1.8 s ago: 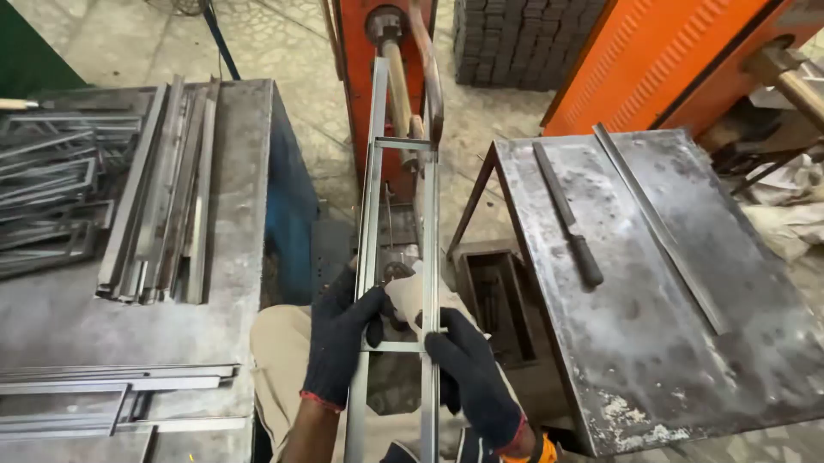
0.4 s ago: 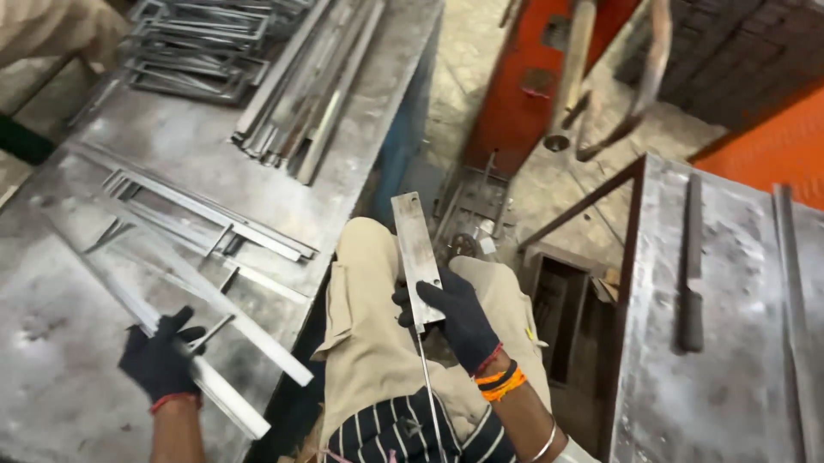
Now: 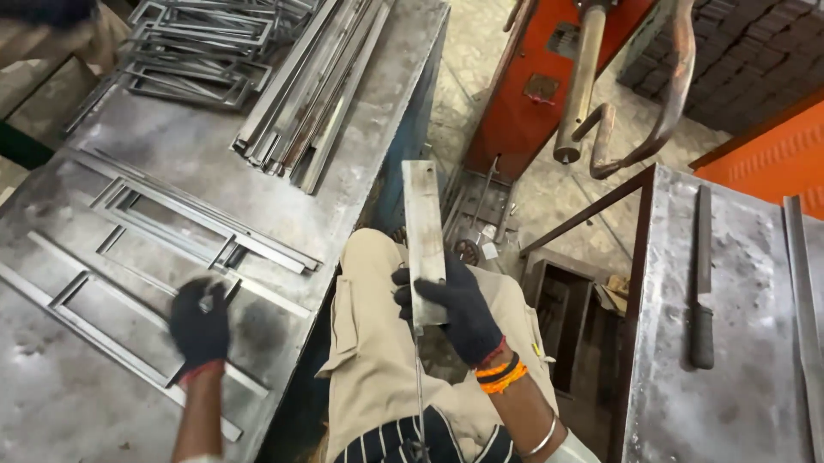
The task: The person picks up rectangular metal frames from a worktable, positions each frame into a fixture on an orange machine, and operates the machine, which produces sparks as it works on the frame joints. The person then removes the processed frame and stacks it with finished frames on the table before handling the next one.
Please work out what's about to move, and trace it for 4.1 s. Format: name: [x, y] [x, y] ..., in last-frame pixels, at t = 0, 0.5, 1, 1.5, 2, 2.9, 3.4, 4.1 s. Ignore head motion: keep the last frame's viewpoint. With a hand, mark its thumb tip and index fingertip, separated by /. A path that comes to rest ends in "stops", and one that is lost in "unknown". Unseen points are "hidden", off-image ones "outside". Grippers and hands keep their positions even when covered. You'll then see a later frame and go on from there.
flat metal jig plate with rod: [424, 242] [452, 247] [454, 253] [435, 252] [487, 175] [328, 239] [374, 233] [413, 221]
rectangular metal frame with side rail: hidden [148, 229] [148, 229] [148, 229] [148, 229] [148, 229] [144, 224] [294, 189]
long metal angle strip: hidden [360, 76] [355, 102] [415, 191] [463, 157] [324, 255] [373, 254] [407, 234]
left hand: [219, 286]/[208, 281] [330, 170]/[324, 162] [345, 226]/[322, 203] [408, 223]/[412, 224] [450, 306]/[447, 277] [298, 204]/[324, 227] [199, 220]/[203, 216] [264, 86]/[261, 82]
right hand: [418, 285]/[412, 253] [446, 260]/[444, 251] [450, 267]/[447, 259] [433, 272]/[437, 272] [479, 212]/[497, 199] [376, 278]/[342, 314] [410, 273]/[384, 304] [440, 275]/[406, 297]

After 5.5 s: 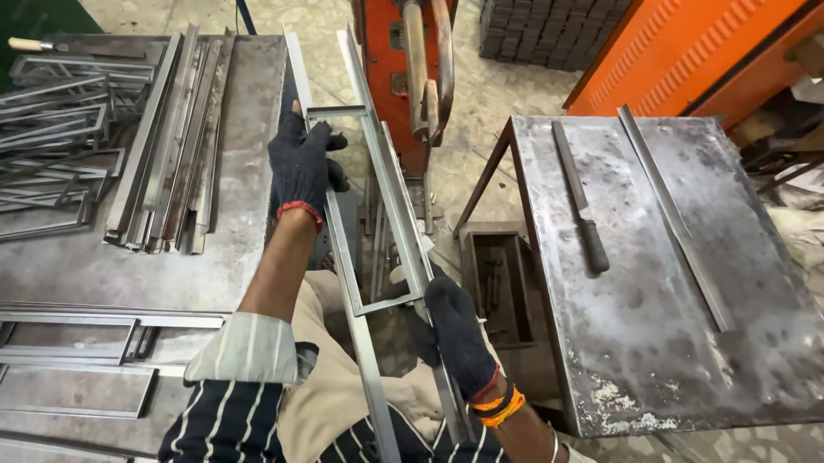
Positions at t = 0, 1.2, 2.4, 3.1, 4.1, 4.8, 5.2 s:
flat metal jig plate with rod: [407, 212] [454, 209] [452, 158] [458, 115] [443, 239] [257, 285] [229, 338]
rectangular metal frame with side rail: [364, 208] [417, 194] [414, 135] [424, 87] [410, 229] [225, 291] [48, 417]
long metal angle strip: [404, 225] [448, 228] [445, 169] [453, 123] [440, 246] [269, 288] [98, 390]
left hand: [324, 128]/[302, 97] [402, 195]/[380, 143] [399, 162]/[404, 163] [409, 106]/[408, 119] [377, 265]/[377, 279] [217, 305]/[221, 305] [51, 440]/[45, 443]
right hand: [434, 280]/[402, 285] [464, 281]/[433, 290] [454, 211]/[445, 187] [466, 155]/[450, 172] [427, 331]/[424, 311] [274, 305]/[295, 307] [252, 351]/[246, 357]

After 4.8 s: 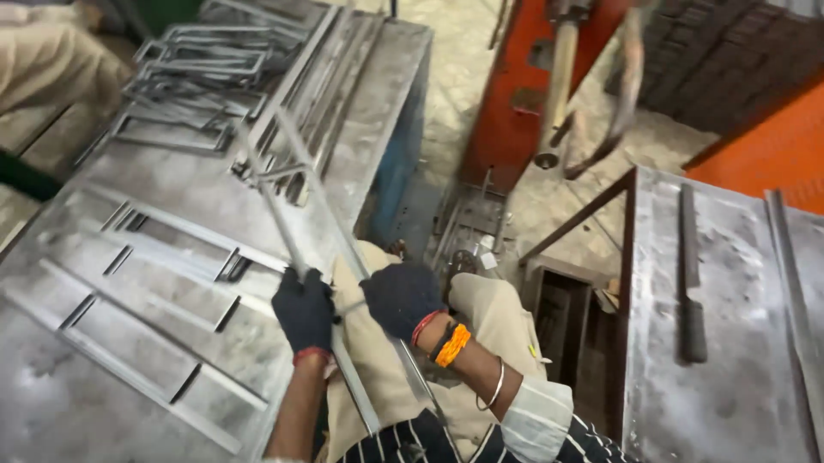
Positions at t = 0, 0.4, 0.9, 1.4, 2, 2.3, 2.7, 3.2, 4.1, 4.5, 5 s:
flat metal jig plate with rod: [354, 264] [321, 306] [407, 233] [446, 267] [440, 271] [446, 279] [444, 280] [445, 282] [422, 241] [463, 173] [421, 206]
rectangular metal frame with side rail: [319, 257] [143, 312] [139, 331] stops
long metal angle strip: [358, 268] [186, 303] [151, 317] stops
long metal angle strip: hidden hidden hidden hidden hidden hidden [348, 117] [350, 115] [393, 178] [448, 147] [403, 212]
left hand: [314, 270]/[316, 270] [143, 334]/[137, 335] [265, 251]/[264, 246] [321, 179]/[322, 182] [343, 193]/[330, 189] [343, 195]/[334, 189] [347, 196]/[344, 191] [339, 186]/[334, 185] [397, 221]/[408, 230] [431, 281]/[448, 291] [401, 190]/[415, 190]
right hand: [364, 288]/[380, 296] [339, 327]/[329, 328] [403, 255]/[399, 243] [442, 280]/[442, 273] [437, 286]/[436, 278] [443, 293]/[440, 287] [442, 293]/[441, 289] [443, 294]/[443, 291] [419, 262]/[431, 261] [451, 209]/[469, 197] [419, 239]/[434, 223]

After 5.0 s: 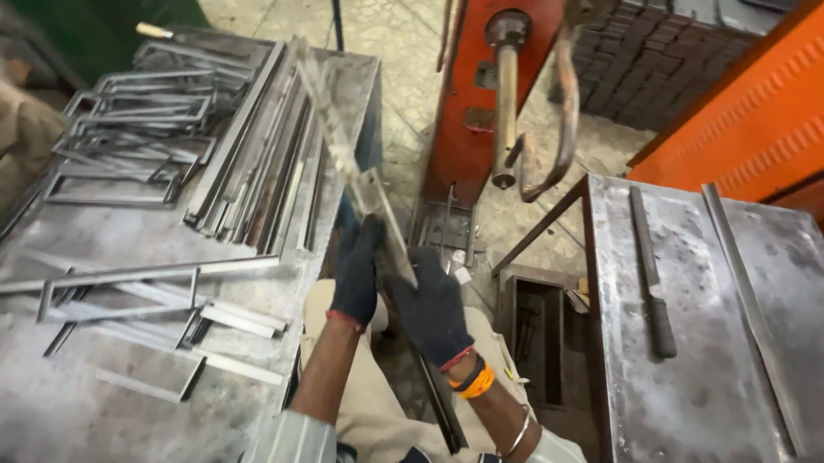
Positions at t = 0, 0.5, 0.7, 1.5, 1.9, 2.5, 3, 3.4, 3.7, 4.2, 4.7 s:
flat metal jig plate with rod: [390, 238] [312, 271] [314, 251] [373, 251] [407, 250] [499, 256] [555, 263] [543, 271] [554, 247] [569, 215] [570, 171]
long metal angle strip: [373, 244] [313, 282] [313, 267] [372, 270] [406, 275] [486, 275] [547, 275] [539, 276] [550, 246] [557, 219] [564, 176]
rectangular metal frame with side rail: [118, 296] [118, 296] [118, 296] [172, 212] [361, 207] [466, 259] [535, 234] [524, 241] [542, 206] [550, 179] [555, 139]
left hand: [369, 221]/[383, 219] [280, 230]/[309, 241] [266, 224]/[289, 246] [166, 172]/[163, 162] [339, 167]/[322, 127] [436, 208]/[439, 195] [506, 244]/[493, 190] [496, 259]/[478, 203] [507, 237]/[506, 205] [502, 209]/[506, 195] [511, 168]/[510, 167]
right hand: [391, 272]/[405, 254] [348, 303]/[323, 329] [359, 286]/[331, 313] [403, 298]/[378, 318] [426, 316]/[407, 301] [506, 349]/[476, 330] [555, 329]/[523, 346] [539, 347]/[508, 355] [554, 305]/[541, 278] [566, 265]/[558, 236] [563, 214]/[547, 229]

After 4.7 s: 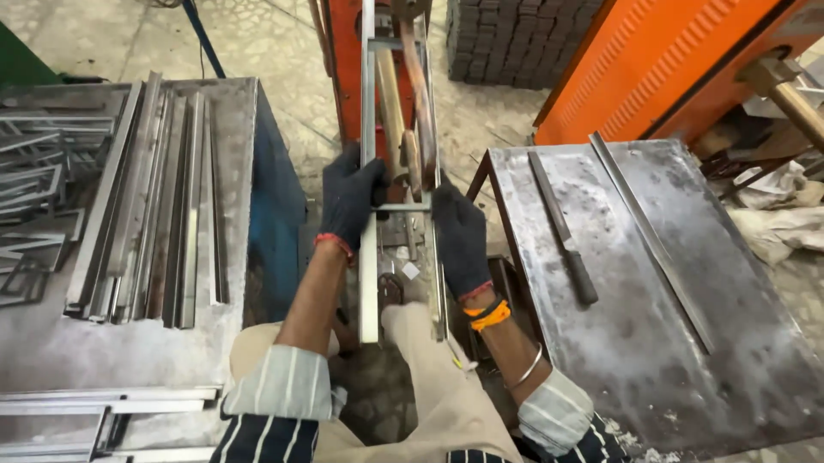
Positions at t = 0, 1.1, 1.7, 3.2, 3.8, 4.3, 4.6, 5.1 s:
flat metal jig plate with rod: [434, 148] [424, 268] [309, 262] [327, 306] [326, 330] [351, 351] [323, 342] [276, 343]
long metal angle strip: [430, 154] [422, 298] [288, 301] [316, 348] [305, 362] [267, 359] [210, 402] outside
rectangular metal frame with side rail: [397, 126] [389, 266] [257, 284] [284, 339] [271, 342] [244, 376] [187, 423] outside
left hand: [380, 161]/[380, 160] [364, 304]/[361, 268] [271, 314]/[267, 290] [298, 210]/[277, 215] [264, 210]/[257, 217] [215, 251]/[199, 258] [145, 315]/[108, 324] outside
right hand: [440, 191]/[434, 208] [414, 334]/[405, 318] [321, 306]/[326, 306] [297, 257]/[302, 257] [293, 259]/[295, 255] [304, 299]/[307, 289] [328, 377]/[312, 349] [282, 372]/[272, 345]

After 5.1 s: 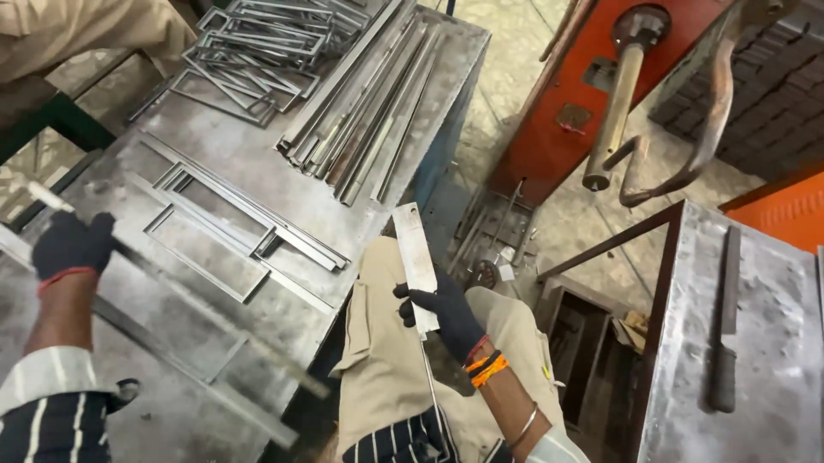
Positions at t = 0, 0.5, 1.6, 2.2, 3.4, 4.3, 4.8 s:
flat metal jig plate with rod: [417, 266] [444, 254] [430, 254] [455, 247] [453, 228] [395, 225] [435, 218]
long metal angle strip: hidden [383, 104] [402, 212] [432, 206] [440, 239] [395, 249] [429, 241]
left hand: [111, 217]/[76, 228] [356, 187]/[349, 189] [395, 295]/[388, 284] [437, 238]/[435, 230] [437, 198]/[446, 192] [296, 239]/[294, 209] [232, 185]/[236, 184]
right hand: [413, 292]/[410, 266] [444, 264]/[436, 258] [424, 266]/[420, 253] [447, 263]/[458, 262] [446, 250]/[463, 232] [432, 263]/[396, 297] [460, 264]/[427, 289]

